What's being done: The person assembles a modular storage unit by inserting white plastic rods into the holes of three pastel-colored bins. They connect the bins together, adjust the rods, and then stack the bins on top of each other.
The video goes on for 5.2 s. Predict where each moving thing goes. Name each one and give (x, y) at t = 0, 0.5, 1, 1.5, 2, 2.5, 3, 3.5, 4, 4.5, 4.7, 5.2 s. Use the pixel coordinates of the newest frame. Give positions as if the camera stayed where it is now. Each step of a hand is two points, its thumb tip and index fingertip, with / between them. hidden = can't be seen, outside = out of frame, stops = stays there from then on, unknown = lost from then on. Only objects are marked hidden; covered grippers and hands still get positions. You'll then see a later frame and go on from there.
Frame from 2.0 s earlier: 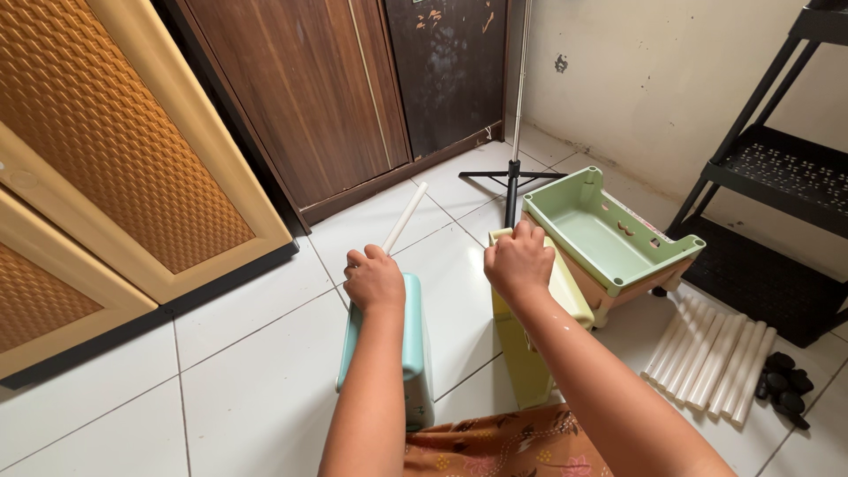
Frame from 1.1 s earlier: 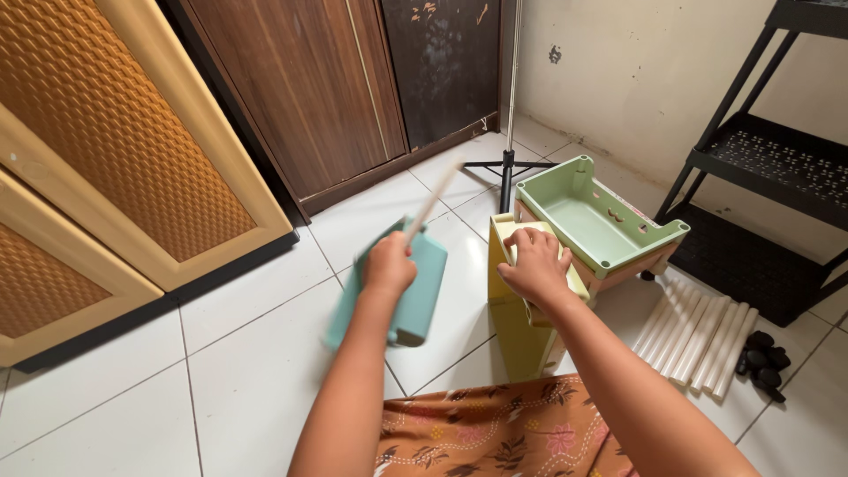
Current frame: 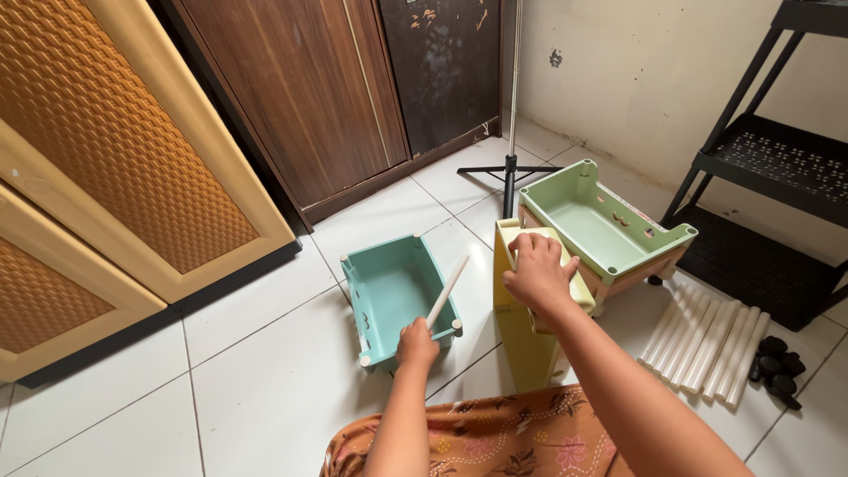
white plastic rod: (445, 294) (420, 242) (341, 238) (328, 270) (463, 224) (731, 285) (717, 322) hidden hidden hidden hidden hidden
teal plastic bin: (399, 299) (394, 352) stops
yellow plastic bin: (533, 305) (499, 231) (407, 250) (389, 290) stops
light green plastic bin: (603, 224) (603, 224) (603, 224) (603, 224) (603, 224) (603, 224) (603, 224) (603, 213) (560, 235) (496, 263) stops
pink plastic bin with wheels: (616, 281) (616, 281) (616, 281) (616, 281) (616, 281) (616, 281) (616, 281) (586, 234) (570, 295) (514, 330) stops
left hand: (430, 335)/(426, 331) (446, 266)/(439, 290) (368, 293)/(359, 281) (339, 315)/(335, 308) (447, 259)/(446, 265) (642, 318)/(637, 301) (632, 331)/(634, 329) (623, 280)/(626, 246) (532, 306)/(536, 289) (493, 333)/(498, 329) stops
right hand: (512, 278)/(516, 248) (522, 220)/(546, 194) (437, 293)/(441, 295) (403, 317)/(411, 320) (481, 280)/(468, 284) (694, 318)/(684, 323) (696, 353)/(710, 350) (667, 331)/(696, 316) (586, 305)/(584, 266) (512, 333)/(517, 321) (510, 331)/(521, 324) (506, 329)/(526, 326)

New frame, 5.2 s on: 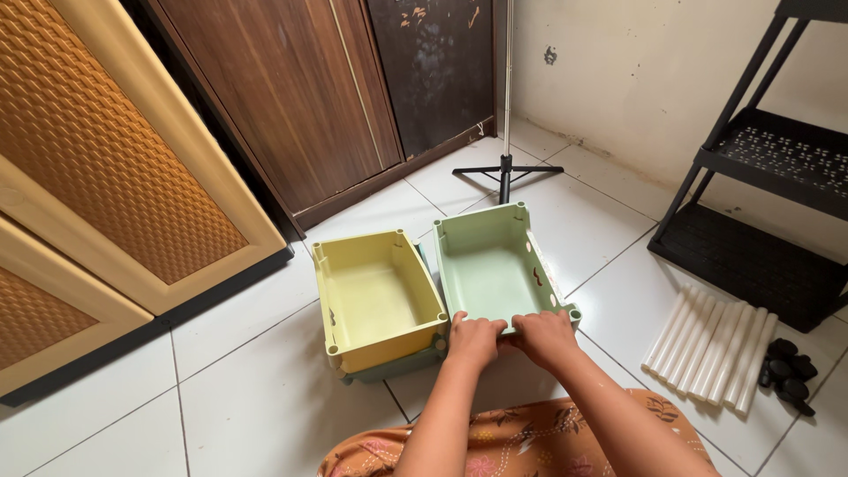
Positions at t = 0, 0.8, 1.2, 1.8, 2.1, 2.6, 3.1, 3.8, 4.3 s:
right hand: (504, 344)/(525, 340) (505, 343)/(525, 341) (507, 343)/(524, 340) (504, 344)/(524, 341) (505, 344)/(525, 341) (504, 345)/(524, 341) (504, 344)/(525, 340) (507, 344)/(525, 339) (518, 333)/(565, 281)

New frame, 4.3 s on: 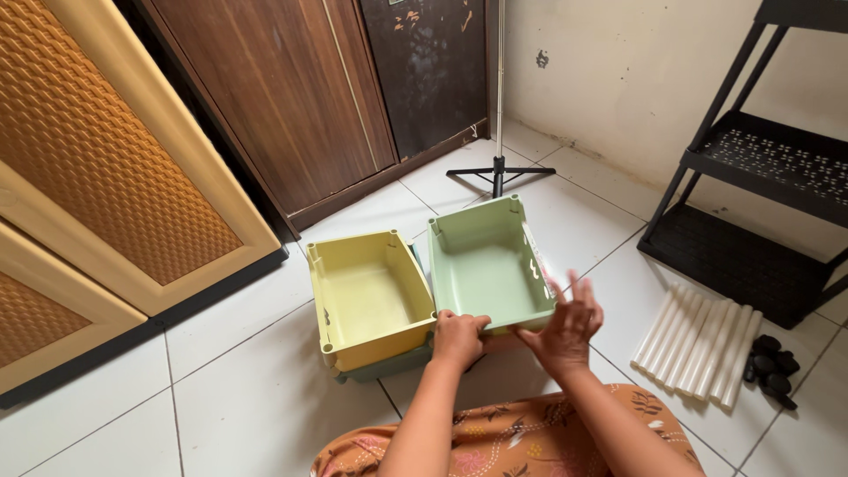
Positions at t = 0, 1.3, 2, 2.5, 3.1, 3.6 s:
light green plastic bin: (486, 265) (492, 272) (425, 231) (368, 267) (360, 273) (347, 269)
pink plastic bin with wheels: (502, 341) (502, 343) (493, 295) (487, 288) stops
left hand: (479, 338)/(488, 325) (456, 333)/(455, 326) (380, 298)/(383, 288) (332, 331)/(333, 322) (322, 333)/(322, 322) (345, 291)/(343, 279)
right hand: (509, 331)/(555, 280) (548, 333)/(553, 320) stops

